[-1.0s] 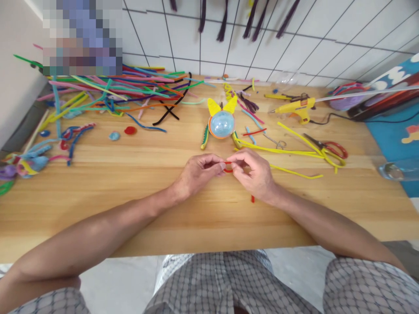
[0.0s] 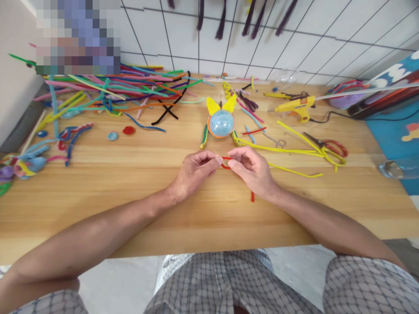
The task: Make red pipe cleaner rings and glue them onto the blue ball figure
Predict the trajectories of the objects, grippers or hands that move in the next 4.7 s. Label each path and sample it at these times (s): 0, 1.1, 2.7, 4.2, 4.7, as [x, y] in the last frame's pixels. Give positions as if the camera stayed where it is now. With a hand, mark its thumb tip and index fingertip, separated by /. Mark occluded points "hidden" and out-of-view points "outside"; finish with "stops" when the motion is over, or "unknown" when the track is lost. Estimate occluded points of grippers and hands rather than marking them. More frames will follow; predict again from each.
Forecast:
short red pipe cleaner: [226, 162] [233, 167] [232, 167] [233, 157] [233, 159]
left hand: [225, 160]/[220, 166] [220, 158]/[216, 155] unknown
right hand: [226, 162]/[228, 159] [230, 158]/[232, 161] [230, 158]/[230, 160] [235, 155]/[233, 158] [237, 155]/[234, 160]

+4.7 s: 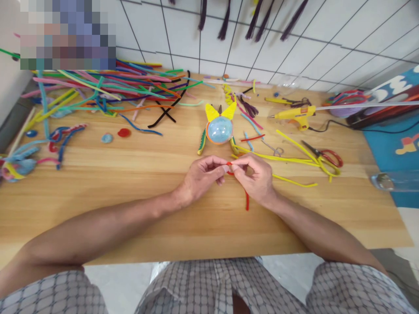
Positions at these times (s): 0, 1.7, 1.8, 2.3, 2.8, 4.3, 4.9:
yellow hot glue gun: [297, 114] hidden [296, 112] [317, 101] [283, 134] [266, 144] [257, 145]
left hand: [234, 168]/[228, 168] [228, 161]/[221, 164] [229, 162]/[221, 164] [230, 161]/[219, 161] [230, 159]/[219, 159] [233, 163]/[223, 163] [234, 164]/[222, 162]

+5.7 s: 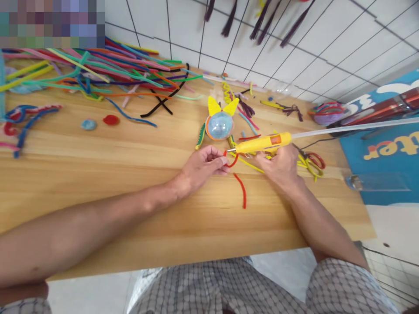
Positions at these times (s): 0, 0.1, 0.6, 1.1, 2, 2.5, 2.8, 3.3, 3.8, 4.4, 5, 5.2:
yellow hot glue gun: [263, 143] [264, 143] [265, 144] [264, 144] [265, 144] [266, 144] [264, 144] [267, 144] [264, 145] [275, 139] [292, 111] [286, 113]
right hand: [259, 150]/[260, 148] [260, 151]/[260, 147] [260, 151]/[262, 149] [260, 151]/[264, 152] [260, 152]/[263, 151] [261, 152]/[263, 149] [260, 153]/[262, 150] [261, 151]/[264, 150] [261, 151]/[263, 149] [265, 147]/[269, 150] [285, 120]/[291, 114] [280, 120]/[285, 116]

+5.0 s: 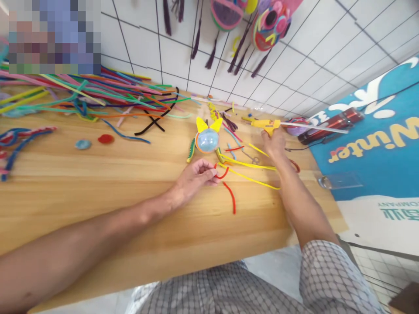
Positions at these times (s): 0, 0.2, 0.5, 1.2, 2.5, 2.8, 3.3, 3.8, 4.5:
short red pipe cleaner: [221, 177] [221, 177] [220, 175] [220, 176] [222, 177] [223, 177] [222, 177] [220, 172] [216, 170]
right hand: [263, 132]/[268, 128] [259, 133]/[263, 129] [268, 142]/[272, 138] [269, 135]/[273, 136] [259, 128]/[264, 128] [262, 131]/[265, 127] [266, 134]/[272, 131] [221, 168]/[227, 166] [219, 168]/[215, 170]

